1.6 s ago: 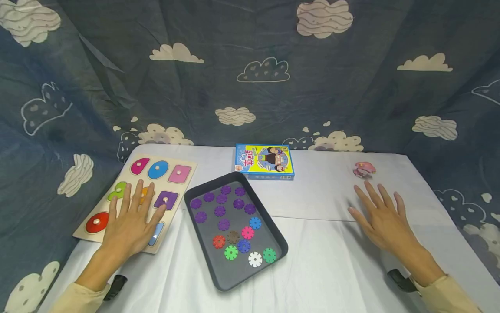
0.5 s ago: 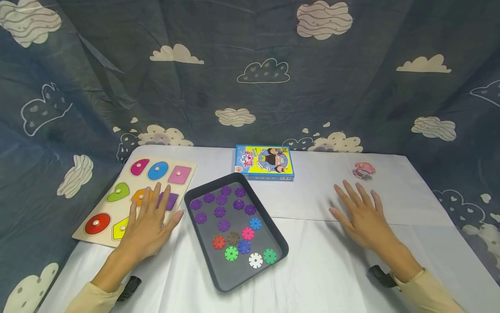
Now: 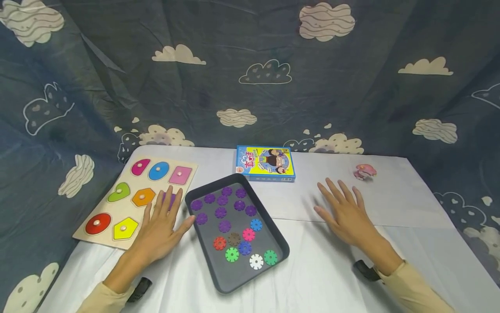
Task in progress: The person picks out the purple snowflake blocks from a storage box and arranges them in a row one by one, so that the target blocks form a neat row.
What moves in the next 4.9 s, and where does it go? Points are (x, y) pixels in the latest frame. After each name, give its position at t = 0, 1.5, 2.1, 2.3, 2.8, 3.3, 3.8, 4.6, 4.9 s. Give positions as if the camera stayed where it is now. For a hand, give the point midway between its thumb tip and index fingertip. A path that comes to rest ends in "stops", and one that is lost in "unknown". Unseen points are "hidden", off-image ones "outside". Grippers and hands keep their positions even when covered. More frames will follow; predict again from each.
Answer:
left hand: (195, 203) (210, 220) (211, 223) stops

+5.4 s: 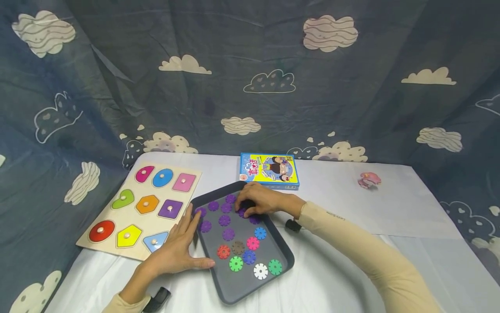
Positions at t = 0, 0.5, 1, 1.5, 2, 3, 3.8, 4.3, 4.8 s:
purple snowflake block: (243, 213) (245, 206) (250, 196) (268, 192) (273, 197) (273, 203) stops
right hand: (247, 213) (248, 209) (255, 196) (274, 190) (281, 196) (282, 202) (282, 202) (283, 197) (270, 199)

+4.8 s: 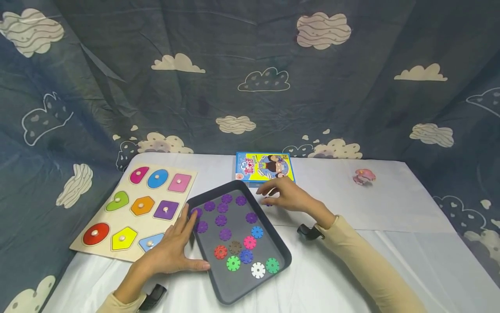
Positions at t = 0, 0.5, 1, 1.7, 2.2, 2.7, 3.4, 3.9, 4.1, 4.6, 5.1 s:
purple snowflake block: (252, 217) (252, 217) (252, 217) (250, 218) (250, 217) (249, 215) (249, 212) (258, 201) (264, 200) (271, 199) (279, 198)
right hand: (267, 198) (258, 204) (254, 214) (255, 218) (255, 218) (255, 218) (253, 213) (263, 199) (269, 197) (280, 197) (286, 195)

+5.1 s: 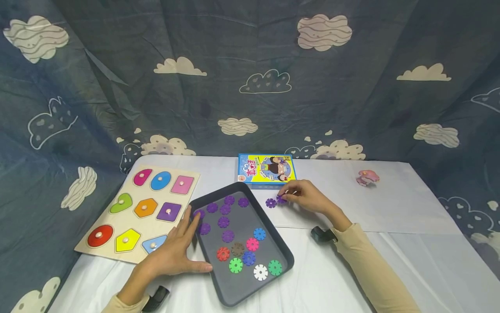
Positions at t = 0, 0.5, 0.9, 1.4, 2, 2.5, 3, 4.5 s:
right hand: (288, 196) (290, 197) (290, 199) (291, 200) (291, 200) (291, 201) (291, 199) (266, 208)

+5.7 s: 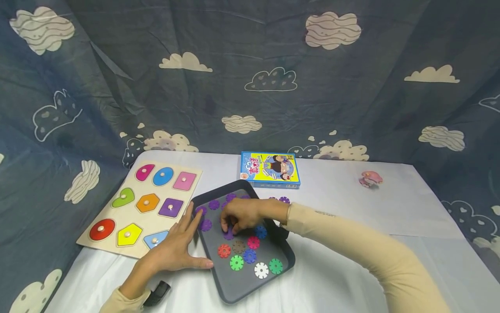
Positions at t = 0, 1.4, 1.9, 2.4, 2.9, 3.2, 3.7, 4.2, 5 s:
purple snowflake block: (229, 234) (229, 233) (230, 229) (234, 222) (255, 204) (270, 198) (291, 198) (296, 199) (296, 200)
right hand: (238, 232) (237, 235) (237, 236) (240, 225) (260, 205) (276, 198) (297, 196) (303, 197) (303, 198)

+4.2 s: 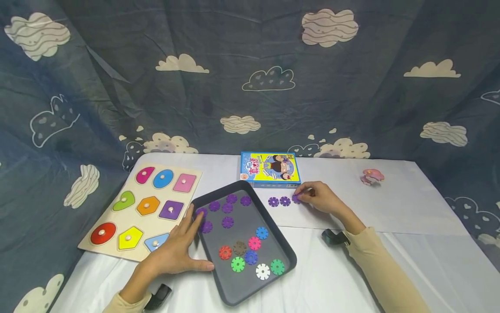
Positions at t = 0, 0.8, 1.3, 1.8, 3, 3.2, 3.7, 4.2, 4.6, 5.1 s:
right hand: (304, 196) (303, 198) (302, 198) (299, 198) (302, 198) (302, 198) (301, 194) (291, 194) (271, 193) (255, 196)

